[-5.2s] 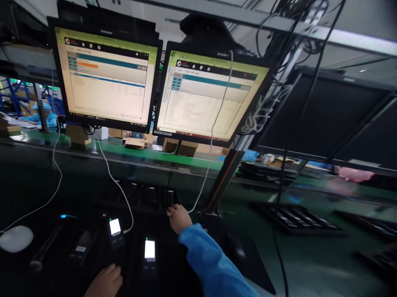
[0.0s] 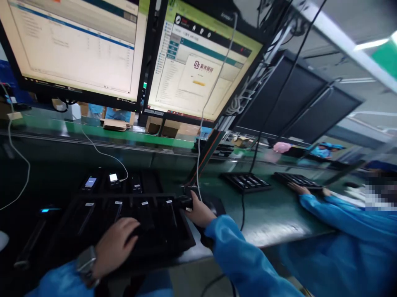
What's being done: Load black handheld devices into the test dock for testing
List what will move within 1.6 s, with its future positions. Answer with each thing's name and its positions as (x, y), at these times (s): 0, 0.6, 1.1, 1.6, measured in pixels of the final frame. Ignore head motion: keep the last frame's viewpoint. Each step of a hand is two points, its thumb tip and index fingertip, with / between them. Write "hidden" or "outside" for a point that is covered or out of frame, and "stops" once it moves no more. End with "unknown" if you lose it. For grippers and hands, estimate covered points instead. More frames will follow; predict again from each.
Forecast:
black handheld device: (171, 215) (171, 215) (169, 207) (178, 203)
white USB cable: hidden (190, 143) (207, 143) (199, 148)
black tray of unlit devices: (127, 227) (128, 219) stops
black barcode scanner: hidden (199, 197) (231, 199) (231, 199)
left hand: (134, 233)/(138, 222) (182, 216)/(173, 204) (166, 202)/(173, 204) (172, 199)/(180, 201)

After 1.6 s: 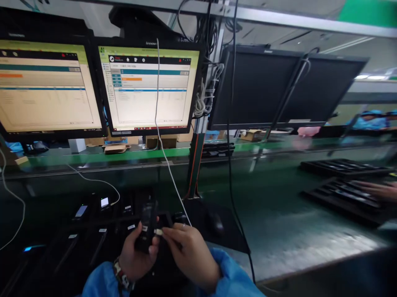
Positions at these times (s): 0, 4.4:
white USB cable: (166, 161) (161, 141)
left hand: (143, 222)/(155, 222) (35, 269)/(38, 266)
right hand: (165, 233)/(160, 241) (111, 208)/(112, 208)

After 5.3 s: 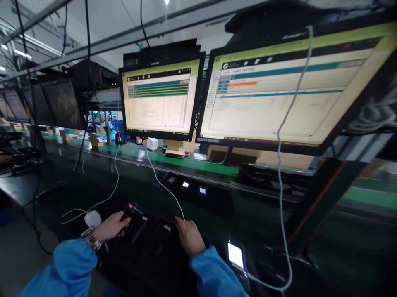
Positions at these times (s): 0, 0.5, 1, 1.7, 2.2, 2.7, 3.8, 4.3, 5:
black handheld device: (139, 230) (139, 230) (139, 230) (139, 230) (139, 230) (139, 230) (139, 230) (139, 230) (141, 220)
black barcode scanner with blue light: (127, 218) (116, 217) (129, 211) (132, 216) (128, 214) (124, 211) (121, 210) (120, 215) (120, 215)
left hand: (133, 219)/(128, 223) (117, 216)/(116, 220) (133, 211)/(130, 217) (135, 216)/(132, 221) (128, 216)/(128, 219) (125, 213)/(123, 216) (123, 211)/(122, 214) (133, 221)/(133, 215) (140, 229)/(141, 227)

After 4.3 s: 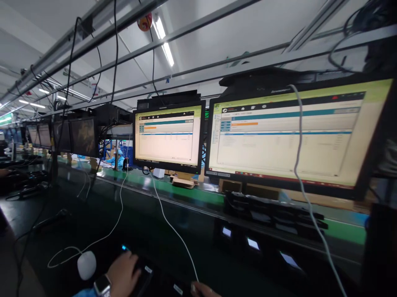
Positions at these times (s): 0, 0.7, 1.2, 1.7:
black handheld device: (142, 281) (145, 271) (163, 283) (166, 278)
white USB cable: (173, 228) (170, 226) (179, 224) (179, 222)
left hand: (135, 270)/(135, 261) (143, 285)/(144, 282) (162, 278)/(173, 290) (162, 282)/(170, 292)

